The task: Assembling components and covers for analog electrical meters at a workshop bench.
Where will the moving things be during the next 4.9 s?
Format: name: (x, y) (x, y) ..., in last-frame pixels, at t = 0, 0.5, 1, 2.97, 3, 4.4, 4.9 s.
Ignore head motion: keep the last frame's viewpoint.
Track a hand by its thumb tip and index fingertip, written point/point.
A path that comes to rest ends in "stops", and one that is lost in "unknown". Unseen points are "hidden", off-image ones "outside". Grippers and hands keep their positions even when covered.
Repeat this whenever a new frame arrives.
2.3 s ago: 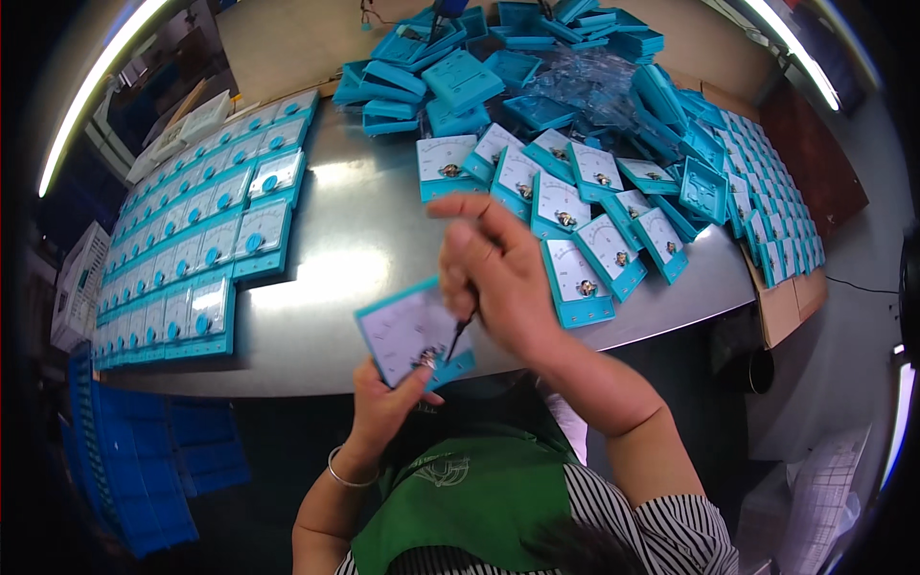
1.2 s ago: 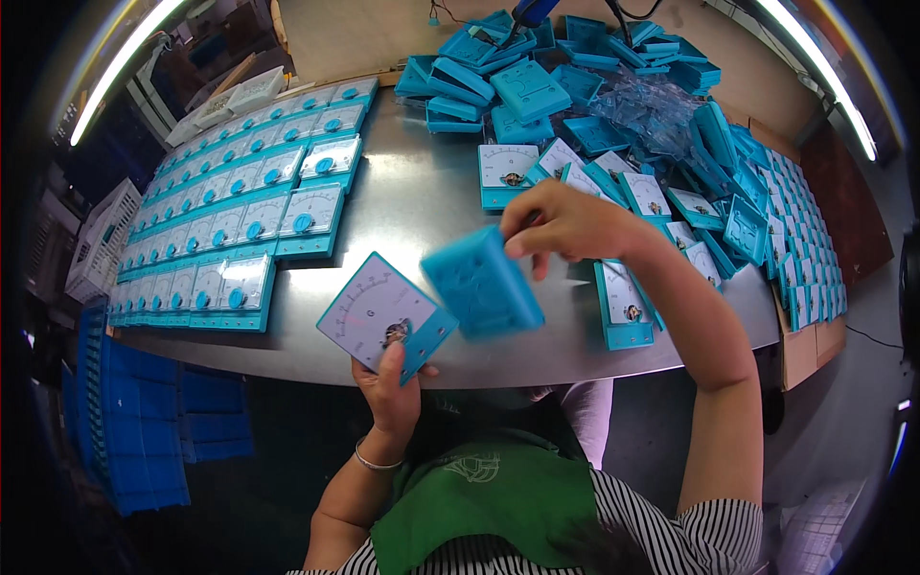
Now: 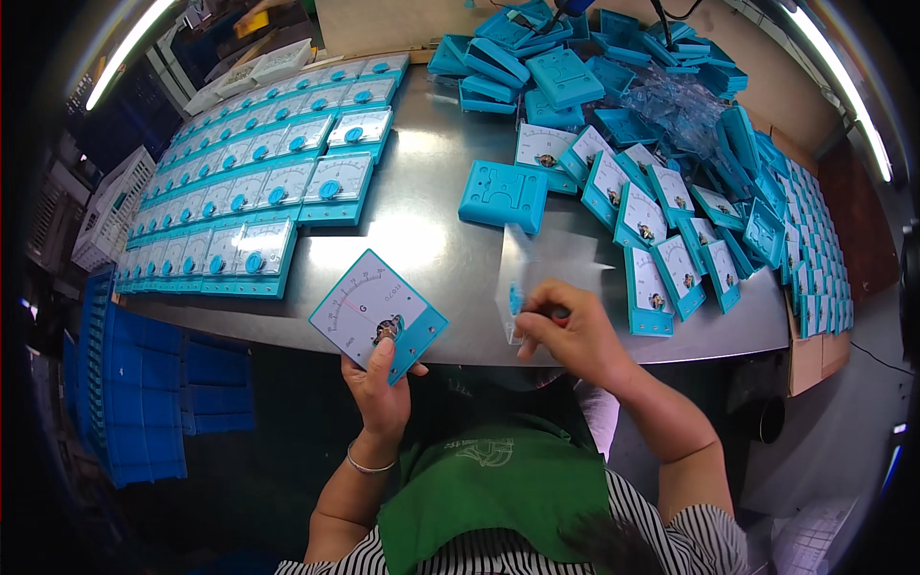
teal meter with white dial: (378, 316) (400, 315) (394, 327) (503, 372) (501, 370) (506, 390) (381, 322)
teal meter with white dial: (545, 155) (545, 155) (545, 155) (545, 155) (545, 155) (437, 250) (544, 232)
teal plastic back case: (503, 197) (503, 197) (503, 197) (503, 197) (503, 197) (524, 266) (528, 281)
clear cover with teal knob: (513, 285) (501, 315) (501, 316) (504, 362) (502, 360) (486, 377) (343, 311)
left hand: (386, 343)/(380, 323) (400, 342)/(395, 321) (394, 350)/(391, 329) (481, 394)/(499, 371) (478, 391)/(495, 368) (489, 391)/(496, 315) (354, 320)/(364, 251)
right hand: (513, 333)/(518, 324) (520, 347)/(505, 304) (519, 349)/(507, 305) (511, 399)/(502, 386) (514, 393)/(505, 382) (528, 302)/(527, 253) (532, 332)/(550, 249)

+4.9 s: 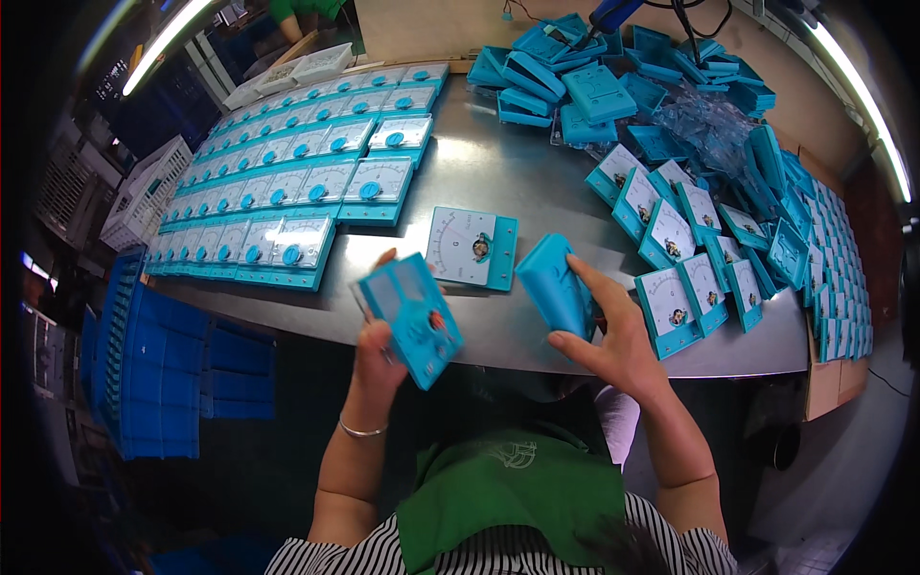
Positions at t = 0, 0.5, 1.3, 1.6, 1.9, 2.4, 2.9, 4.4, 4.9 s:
teal meter with white dial: (413, 319) (486, 330) (486, 348) (422, 290) (359, 243) (351, 256) stops
teal meter with white dial: (473, 249) (473, 249) (473, 249) (473, 249) (563, 247) (518, 305) (528, 364) (553, 398) (477, 302)
teal plastic back case: (556, 287) (530, 333) (520, 358) (452, 296) hidden hidden hidden hidden hidden
clear cover with teal knob: (377, 306) (464, 325) (466, 353) (415, 288) (360, 234) (352, 247) stops
thin dark hand tool: hidden hidden hidden hidden hidden (637, 353) (620, 386) hidden hidden
left hand: (387, 315)/(399, 251) (491, 371)/(476, 261) (516, 417)/(481, 299) (446, 325)/(424, 252) (394, 265)/(375, 219) (468, 371)/(466, 337) (520, 382)/(529, 360) (531, 436)/(540, 403) (487, 330)/(484, 317)
right hand: (557, 338)/(579, 258) (540, 390)/(558, 299) (510, 422)/(543, 332) (556, 335)/(565, 273) (592, 242)/(580, 208) (568, 296)/(565, 294) (637, 302)/(620, 279) (564, 319)/(572, 311) (643, 160)/(638, 153)

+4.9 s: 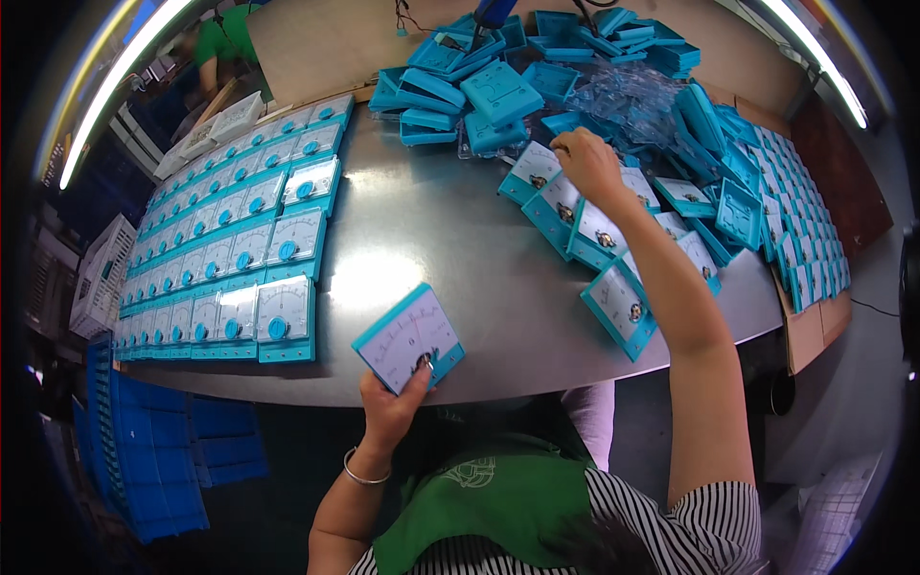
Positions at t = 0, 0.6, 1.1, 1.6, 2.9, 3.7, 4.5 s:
teal meter with white dial: (410, 342) (409, 344) (363, 378) (369, 375) (480, 407) (469, 414) (496, 423)
clear cover with teal knob: hidden (583, 107) (479, 338) (472, 336) (476, 391) (472, 400) (496, 410)
left hand: (424, 369)/(419, 356) (426, 377)/(418, 360) (373, 400)/(368, 378) (375, 397)/(376, 375) (415, 397)/(476, 388) (460, 438)/(470, 406) (474, 443)/(493, 418)
right hand: (561, 154)/(555, 148) (597, 122)/(594, 113) (492, 317)/(496, 293) (492, 368)/(479, 320) (507, 422)/(485, 381) (506, 416)/(499, 402) (503, 450)/(498, 439)

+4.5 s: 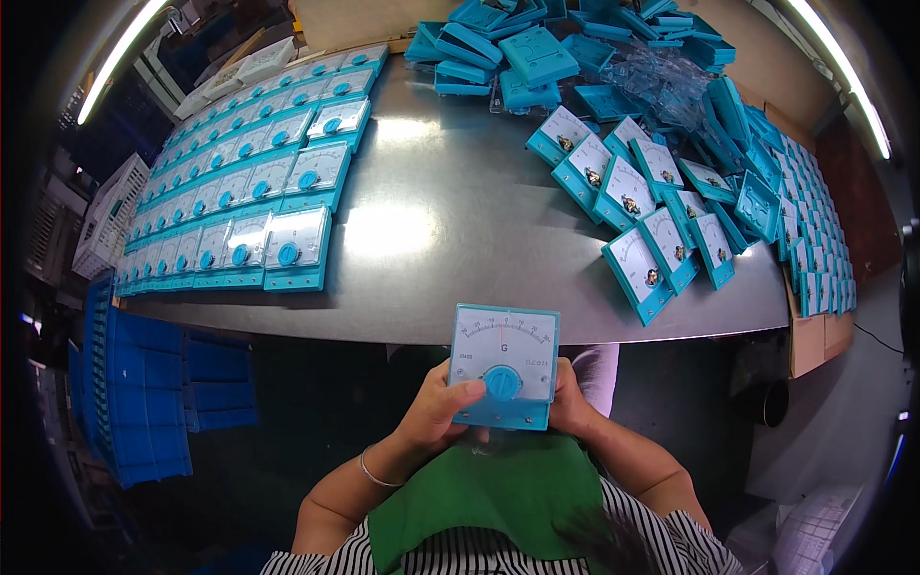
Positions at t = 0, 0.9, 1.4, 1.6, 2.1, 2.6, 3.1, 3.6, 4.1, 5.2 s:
teal meter with white dial: (505, 367) (494, 355) (438, 255) (424, 265) (433, 245) (396, 286) (346, 333) (378, 324) (398, 304) (388, 164)
teal plastic back case: (607, 102) (607, 102) (607, 102) (607, 102) (598, 101) (484, 198) (450, 280) (445, 331) (433, 294) (433, 232)
clear cover with teal knob: (505, 356) (494, 345) (423, 265) (397, 256) (403, 234) (360, 282) (314, 325) (362, 322) (383, 310) (386, 152)
thin dark hand tool: hidden hidden hidden hidden hidden (586, 275) (564, 297) (539, 321) (511, 348) hidden
left hand: (480, 385)/(499, 365) (472, 376)/(495, 359) (470, 305)/(397, 227) (436, 294)/(400, 225) (410, 313)/(416, 230) (387, 329)/(404, 240) (368, 371)/(343, 270) (450, 393)/(383, 274) (470, 357)/(379, 263) (413, 241)/(429, 215)
right hand: (506, 402)/(502, 390) (504, 393)/(501, 378) (489, 328)/(494, 291) (504, 252)/(506, 228) (609, 122)/(608, 113) (542, 185)/(543, 198) (485, 317)/(455, 246) (468, 402)/(471, 296) (475, 377)/(469, 288) (405, 79)/(405, 70)

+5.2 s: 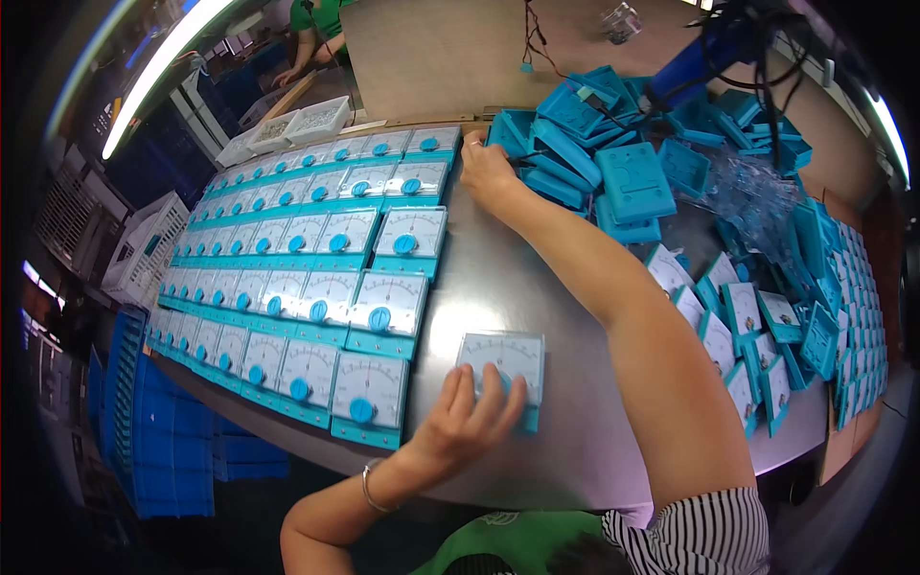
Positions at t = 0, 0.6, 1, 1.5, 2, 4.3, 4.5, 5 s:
teal meter with white dial: (500, 379) (499, 280) (471, 155) stops
teal meter with white dial: (672, 323) (672, 323) (672, 323) (672, 323) (672, 323) (580, 357) (557, 444) (552, 496)
teal plastic back case: (529, 418) (530, 306) hidden hidden hidden hidden hidden hidden
clear cover with teal knob: (500, 369) (500, 268) (472, 149) stops
clear cover with teal knob: hidden hidden hidden hidden hidden hidden (759, 249) (603, 372)
teal plastic back case: (552, 187) (577, 236) (559, 264) stops
left hand: (498, 405)/(518, 380) (487, 305)/(509, 273) (463, 173)/(469, 144) (540, 226)/(546, 195) (656, 334)/(640, 323) (573, 370)/(565, 351) (546, 463)/(548, 440) (540, 522)/(547, 498)
right hand: (478, 176)/(478, 164) (548, 168)/(535, 153) (540, 190)/(531, 166) (530, 252)/(526, 227) (698, 483)/(716, 465) (759, 255)/(765, 250) (752, 273)/(755, 269) (621, 409)/(621, 396)

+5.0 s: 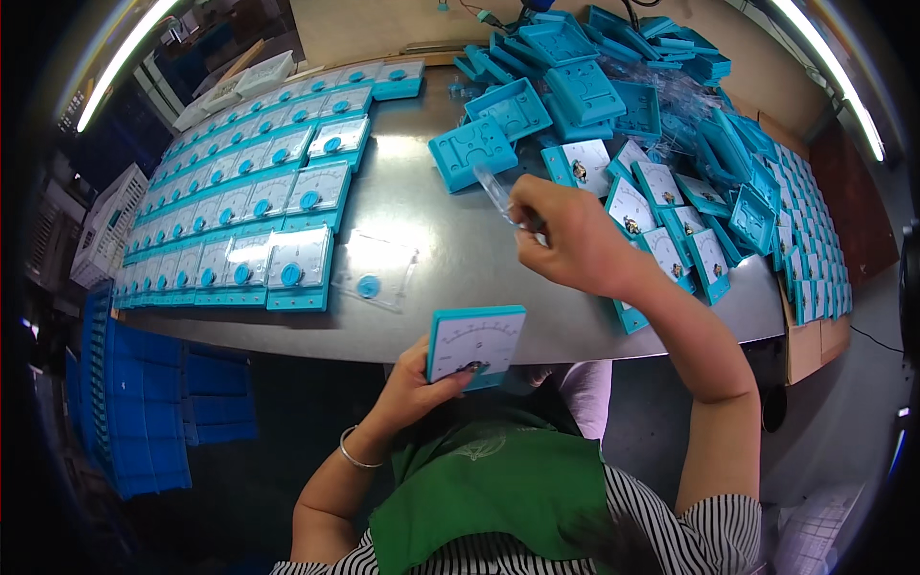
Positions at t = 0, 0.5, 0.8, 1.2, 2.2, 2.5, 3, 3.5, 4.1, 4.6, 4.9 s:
teal meter with white dial: (476, 346) (523, 388) (519, 389) (455, 392) (496, 370) (490, 370) (496, 386) (509, 396) (510, 393) (505, 385) (495, 354)
clear cover with teal knob: (499, 197) (510, 307) (511, 308) (510, 308) (495, 354) (489, 359) (496, 375) (509, 385) (510, 383) (504, 376) (495, 348)
left hand: (471, 384)/(476, 358) (487, 412)/(509, 393) (487, 411)/(507, 393) (456, 430)/(460, 406) (431, 355)/(488, 355) (480, 396)/(489, 364) (479, 415)/(497, 384) (492, 423)/(507, 395) (494, 417)/(507, 390) (488, 409)/(499, 381) (485, 396)/(476, 346)
right hand: (525, 235)/(521, 221) (519, 307)/(499, 271) (528, 343)/(519, 290) (529, 340)/(519, 291) (521, 391)/(499, 344) (528, 383)/(516, 340) (509, 417)/(502, 404) (514, 427)/(511, 415) (510, 429)/(513, 412) (509, 424)/(509, 402) (535, 392)/(528, 376)

